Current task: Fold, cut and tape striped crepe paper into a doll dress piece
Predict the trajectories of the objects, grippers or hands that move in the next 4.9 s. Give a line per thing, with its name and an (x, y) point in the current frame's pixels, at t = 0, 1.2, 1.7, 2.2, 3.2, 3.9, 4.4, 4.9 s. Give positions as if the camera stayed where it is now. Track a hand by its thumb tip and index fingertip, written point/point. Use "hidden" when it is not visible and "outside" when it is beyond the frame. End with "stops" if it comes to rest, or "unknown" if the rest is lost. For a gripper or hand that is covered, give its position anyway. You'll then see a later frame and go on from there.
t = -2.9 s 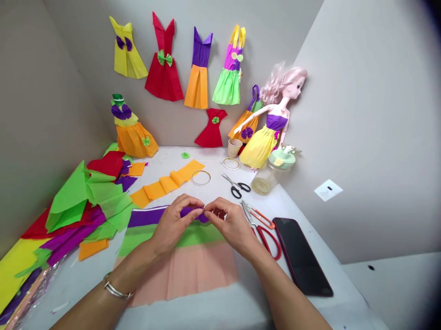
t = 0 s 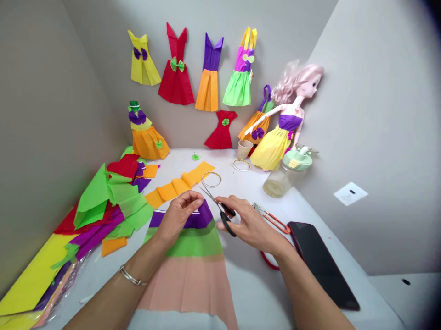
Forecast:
striped crepe paper skirt piece: (189, 256) (187, 256) (188, 255) (197, 257) (199, 258) (200, 257) (199, 257) (198, 250)
small black-handled scissors: (220, 208) (217, 213) (242, 190) (251, 193) stops
white tape backing strip: (161, 211) (161, 211) (161, 211) (161, 211) (161, 211) (161, 211) (195, 210) (203, 202)
left hand: (204, 199)/(202, 202) (204, 199)/(204, 202) (204, 200)/(204, 201) (211, 208)/(210, 209) (213, 210)/(212, 210) (212, 210)/(211, 212) (207, 207)/(207, 211) (199, 201)/(198, 204)
right hand: (216, 222)/(213, 200) (220, 222)/(211, 205) (240, 198)/(237, 187) (232, 196)/(228, 198) (216, 211)/(214, 214) (217, 212)/(215, 215) (216, 211)/(215, 214) (228, 197)/(228, 201)

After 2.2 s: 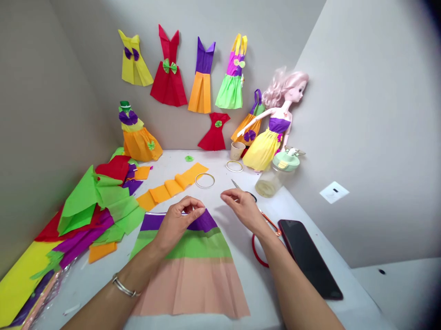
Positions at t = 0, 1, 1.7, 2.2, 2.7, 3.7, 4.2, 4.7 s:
striped crepe paper skirt piece: (189, 258) (192, 259) (193, 259) (192, 259) (191, 251) (194, 246) (197, 249) (195, 252)
white tape backing strip: (157, 214) (157, 214) (157, 214) (187, 212) (195, 203) (110, 216) hidden hidden
left hand: (204, 208)/(203, 210) (205, 211)/(205, 211) (205, 210)/(204, 213) (200, 208)/(200, 212) (192, 202)/(191, 205) (59, 226)/(60, 226) unknown
right hand: (224, 197)/(221, 199) (209, 212)/(207, 215) (210, 212)/(207, 216) (209, 212)/(208, 215) (221, 198)/(221, 202) (229, 200)/(225, 203) stops

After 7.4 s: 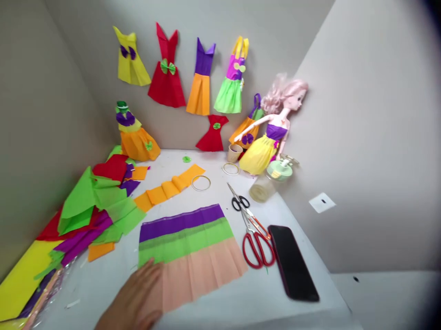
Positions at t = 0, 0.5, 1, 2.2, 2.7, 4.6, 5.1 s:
long orange crepe paper strip: (170, 188) (170, 188) (170, 189) (190, 154) (183, 164) (149, 179) (146, 185)

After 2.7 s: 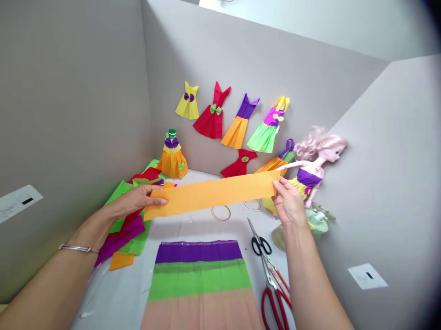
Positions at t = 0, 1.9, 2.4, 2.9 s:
long orange crepe paper strip: (214, 193) (182, 202) (177, 206) (190, 214)
right hand: (273, 182)/(274, 175) (262, 213)/(263, 210) (251, 217)/(249, 215) (239, 215)/(236, 211)

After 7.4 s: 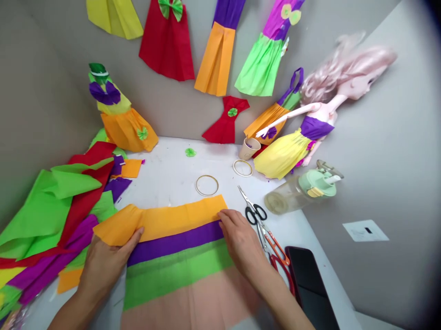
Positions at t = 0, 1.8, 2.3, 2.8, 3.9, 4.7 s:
left hand: (141, 229)/(134, 222) (130, 229)/(125, 222) unknown
right hand: (224, 223)/(216, 217) (207, 234)/(202, 231) (203, 235)/(195, 229) (197, 239)/(188, 231) (165, 248)/(156, 247) (138, 258)/(130, 256)

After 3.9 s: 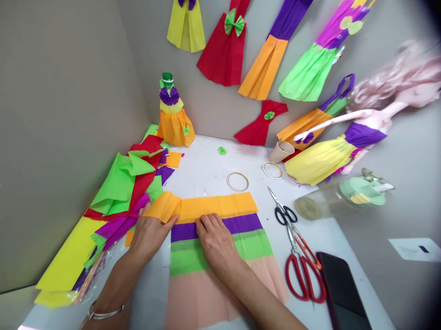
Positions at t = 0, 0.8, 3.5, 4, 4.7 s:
long orange crepe paper strip: (200, 207) (202, 209) (190, 210) stops
large red-handled scissors: (301, 268) (301, 268) (172, 272) (173, 266) (174, 263)
left hand: (175, 214)/(168, 215) (163, 221)/(161, 220) (151, 208)/(152, 204) (147, 209)/(148, 207) (147, 211)/(149, 206)
right hand: (205, 229)/(197, 227) (184, 233)/(177, 230) (186, 246)/(158, 259) (183, 241)/(160, 252) (182, 241)/(161, 252)

